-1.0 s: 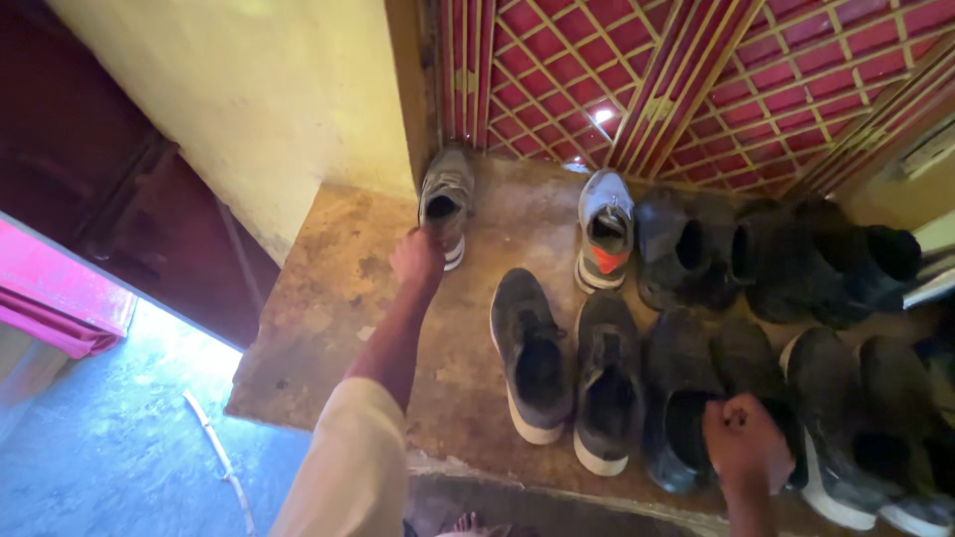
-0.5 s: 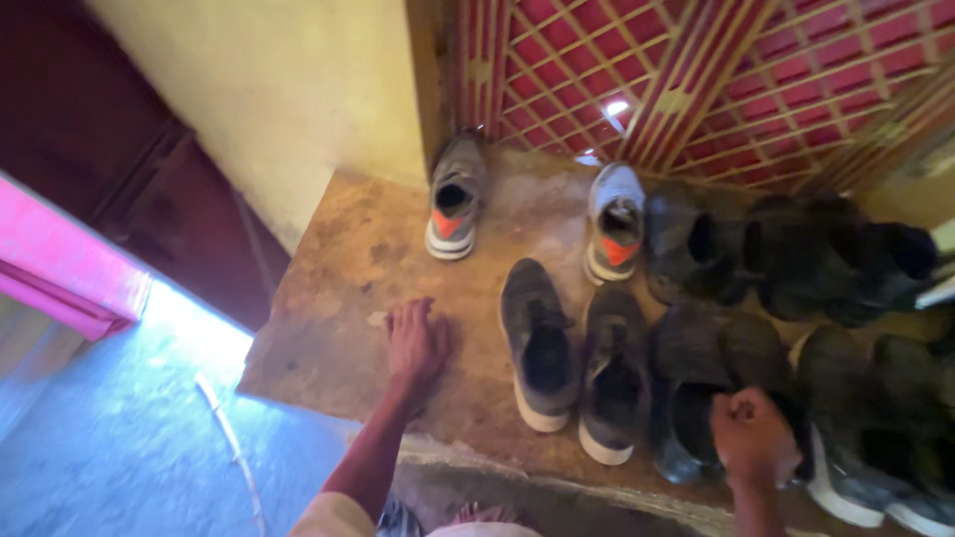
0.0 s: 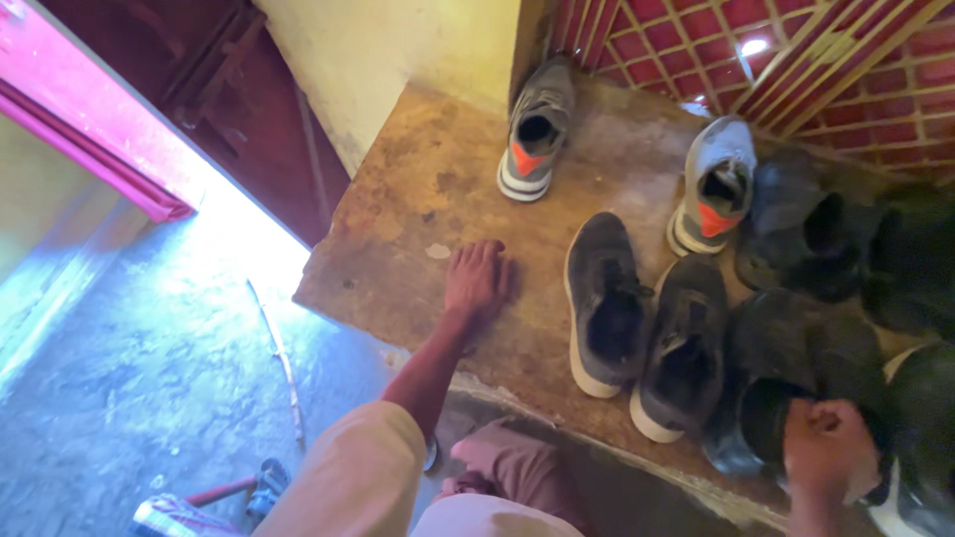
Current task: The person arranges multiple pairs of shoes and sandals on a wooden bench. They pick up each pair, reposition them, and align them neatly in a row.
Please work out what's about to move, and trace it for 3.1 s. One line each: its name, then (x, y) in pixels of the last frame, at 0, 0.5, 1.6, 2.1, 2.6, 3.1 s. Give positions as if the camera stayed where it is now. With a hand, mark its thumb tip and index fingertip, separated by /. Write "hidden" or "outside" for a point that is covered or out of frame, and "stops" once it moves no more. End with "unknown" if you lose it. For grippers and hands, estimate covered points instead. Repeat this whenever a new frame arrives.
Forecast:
grey sneaker with orange heel tab: (715, 185) (715, 185) (715, 185) (721, 186) (706, 136) (616, 128)
left hand: (508, 261)/(499, 247) (510, 260)/(498, 248) (508, 258)/(486, 240) stops
right hand: (801, 413)/(806, 427) (798, 419)/(804, 433) (749, 363)/(771, 336) (703, 249)/(725, 217) (688, 205)/(708, 170) (619, 176)/(628, 135)

